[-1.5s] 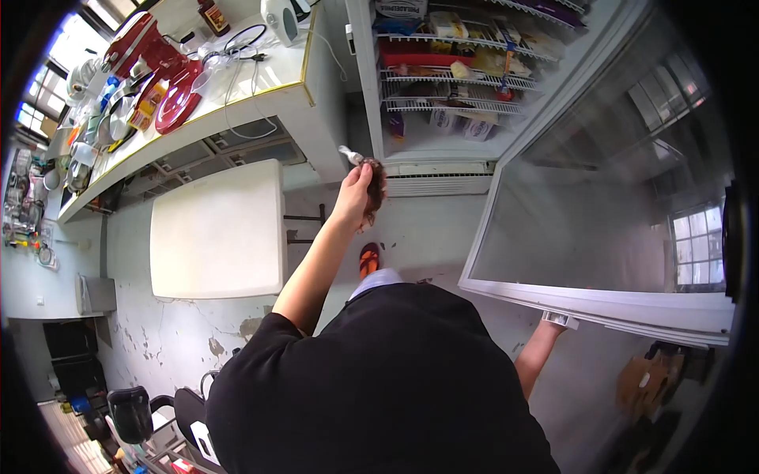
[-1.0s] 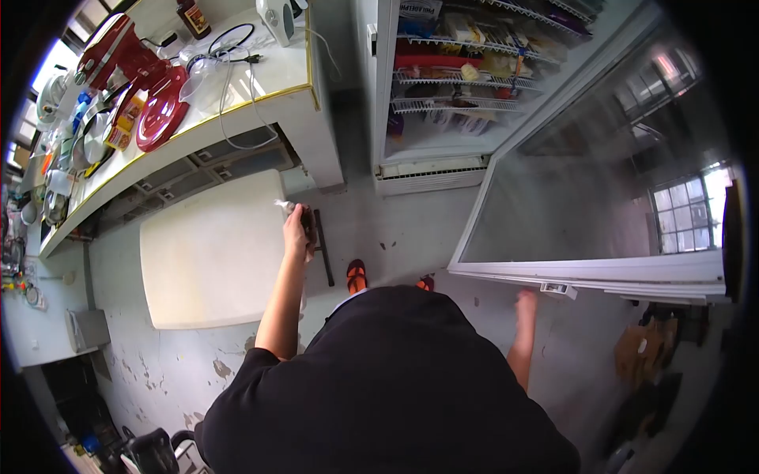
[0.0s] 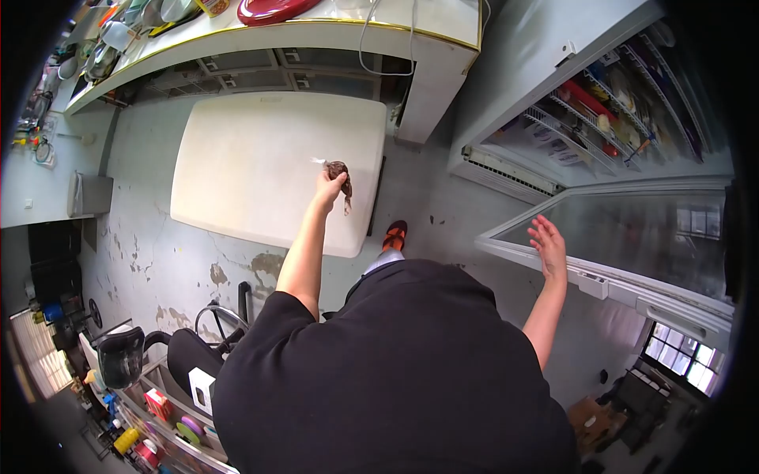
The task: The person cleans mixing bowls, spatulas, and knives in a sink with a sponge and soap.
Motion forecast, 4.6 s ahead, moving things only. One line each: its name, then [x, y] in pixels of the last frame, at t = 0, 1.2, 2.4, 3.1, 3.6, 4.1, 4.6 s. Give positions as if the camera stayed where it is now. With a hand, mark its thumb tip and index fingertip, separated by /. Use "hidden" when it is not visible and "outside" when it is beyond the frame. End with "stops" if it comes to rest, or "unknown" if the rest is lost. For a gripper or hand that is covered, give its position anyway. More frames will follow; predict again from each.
plump piping bag of chocolate: hidden hidden [540, 113] [329, 156] [298, 182] [289, 187] [289, 187]
glass refrigerator door: [623, 243] [623, 257] [659, 250] [628, 270] [628, 262] [619, 230] [618, 174]
left hand: [345, 172]/[344, 173] [360, 189]/[344, 170] [543, 118]/[544, 107] [341, 168]/[323, 157] [300, 198]/[283, 184] [331, 256]/[318, 239] [372, 323]/[352, 318]
right hand: [540, 226]/[538, 217] [559, 263]/[557, 256] [568, 266]/[564, 264] [498, 308]/[493, 310] [495, 308]/[495, 310] [503, 252]/[502, 250] [498, 182]/[494, 179]

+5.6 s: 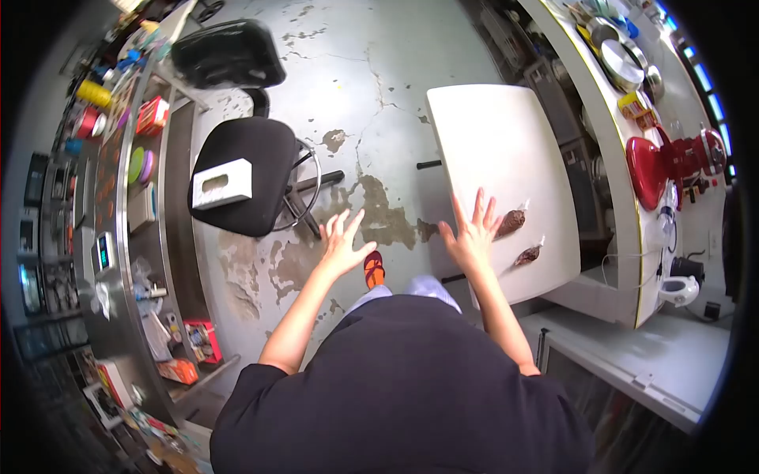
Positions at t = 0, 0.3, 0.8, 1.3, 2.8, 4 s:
left hand: [375, 248]/[363, 212] [415, 133]/[415, 98] outside outside outside outside
right hand: [446, 228]/[459, 196] [435, 123]/[445, 98] outside outside outside outside

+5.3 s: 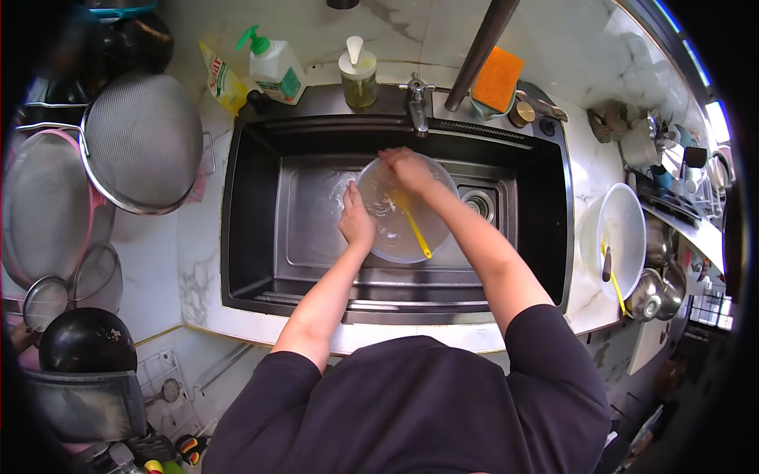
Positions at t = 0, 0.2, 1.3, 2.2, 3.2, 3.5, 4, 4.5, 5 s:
left hand: [364, 212]/[351, 183] [364, 213]/[351, 183] [364, 212]/[354, 182] [359, 199]/[356, 181] [395, 233]/[395, 211] [409, 260]/[415, 256] [385, 217]/[390, 189] [409, 258]/[406, 250] [374, 217]/[370, 183]
right hand: [390, 165]/[388, 149] [401, 157]/[403, 156] [457, 192]/[457, 195] [419, 167]/[415, 149] [410, 266]/[409, 261] [409, 265]/[410, 258] [420, 265]/[425, 251] [419, 268]/[422, 254] [436, 200]/[430, 175]

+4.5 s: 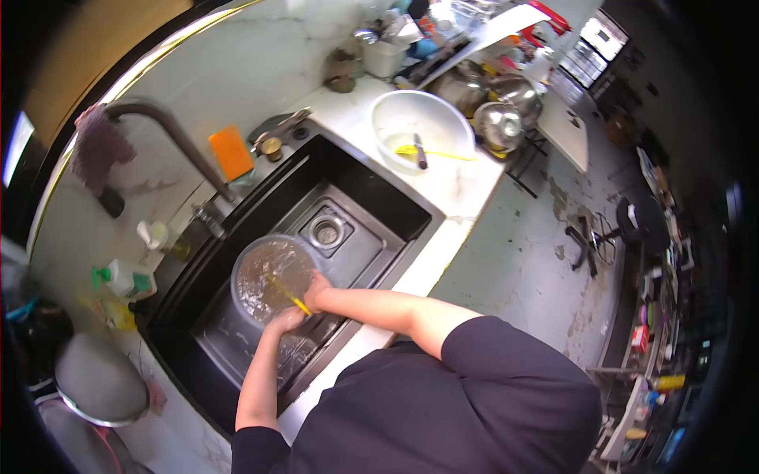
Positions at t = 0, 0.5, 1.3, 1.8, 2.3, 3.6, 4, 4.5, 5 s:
yellow silicone spatula: [291, 296] [291, 296] [293, 310] [242, 293] stops
left hand: [310, 310]/[308, 307] [262, 310]/[238, 293] [253, 312]/[228, 301] [256, 313]/[229, 300] [254, 314]/[229, 303] [242, 308]/[232, 303] [248, 313]/[231, 303] stops
right hand: [317, 310]/[313, 299] [286, 259]/[267, 249] [313, 298]/[315, 294] [262, 259]/[244, 249] [273, 252]/[256, 240] [287, 266]/[277, 260] [282, 246]/[260, 240] [284, 248]/[271, 249] [281, 247]/[266, 243]

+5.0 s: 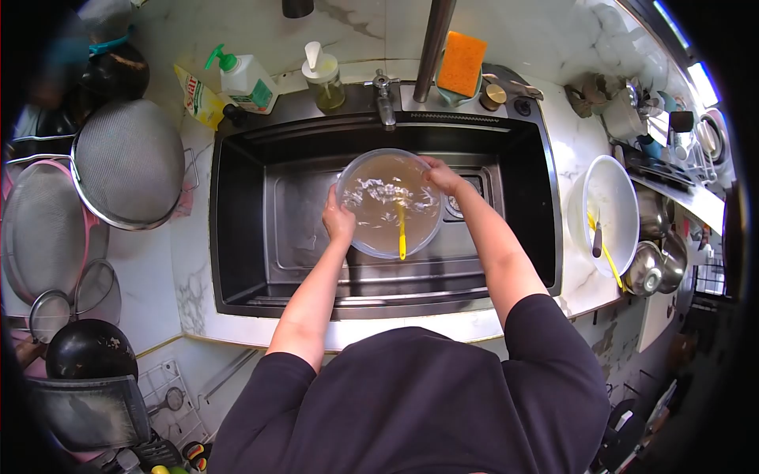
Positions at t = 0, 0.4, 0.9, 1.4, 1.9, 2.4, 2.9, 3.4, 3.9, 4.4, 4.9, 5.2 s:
translucent plastic mixing bowl: [390, 203] [390, 203] [389, 202] [390, 203] [389, 202] [389, 203] [390, 203] [389, 204] [388, 203] [398, 200] [415, 201] [414, 199]
yellow silicone spatula: [402, 223] [402, 223] [402, 223] [402, 223] [402, 223] [378, 219] [384, 229] [381, 226] [389, 218] [447, 241] [416, 243] [416, 238]
left hand: [341, 207]/[334, 184] [341, 198]/[334, 187] [334, 196]/[334, 190] [340, 198]/[335, 194] [345, 208]/[339, 190] [344, 210]/[337, 192] [345, 209]/[338, 192] [343, 205]/[337, 192] [342, 206]/[337, 191] [360, 198]/[353, 182] [377, 198]/[372, 178] [380, 196]/[378, 171]
right hand: [422, 179]/[411, 162] [420, 170]/[418, 155] [391, 233]/[393, 220] [346, 230]/[338, 217] [421, 188]/[411, 167] [375, 211]/[375, 212] [375, 193]/[374, 212] [362, 206]/[370, 212] [378, 207]/[389, 211] [427, 231]/[428, 227] [391, 239]/[386, 236] [402, 242]/[396, 238]

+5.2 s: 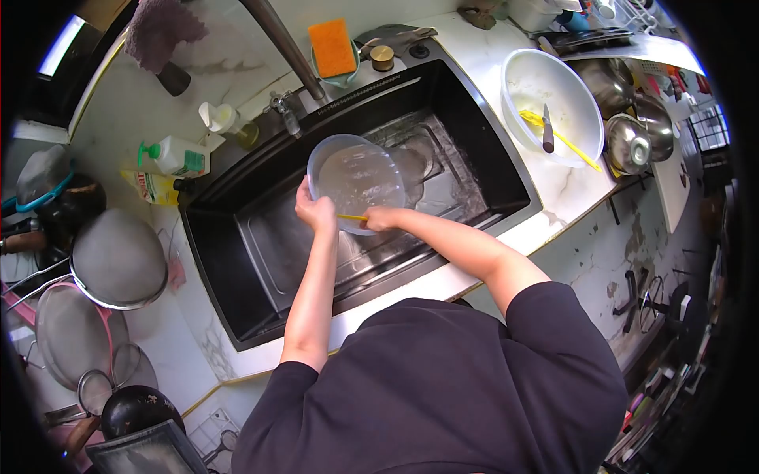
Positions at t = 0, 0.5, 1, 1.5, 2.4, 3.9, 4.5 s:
translucent plastic mixing bowl: [356, 184] [332, 195] [334, 196] [321, 211] [332, 210] [342, 205] [341, 204]
yellow silicone spatula: [361, 218] [406, 204] [393, 201] [381, 179] [364, 200] [353, 190] [353, 190]
left hand: [320, 196]/[309, 176] [311, 207]/[312, 180] [305, 211]/[313, 189] [283, 240]/[269, 221] [301, 234]/[285, 221] [321, 239]/[325, 236] [323, 242]/[328, 238]
right hand: [366, 226]/[362, 225] [394, 202]/[387, 190] [389, 208]/[379, 201] [368, 179]/[359, 161] [358, 203]/[351, 195] [285, 122]/[268, 105] [511, 128]/[496, 143]

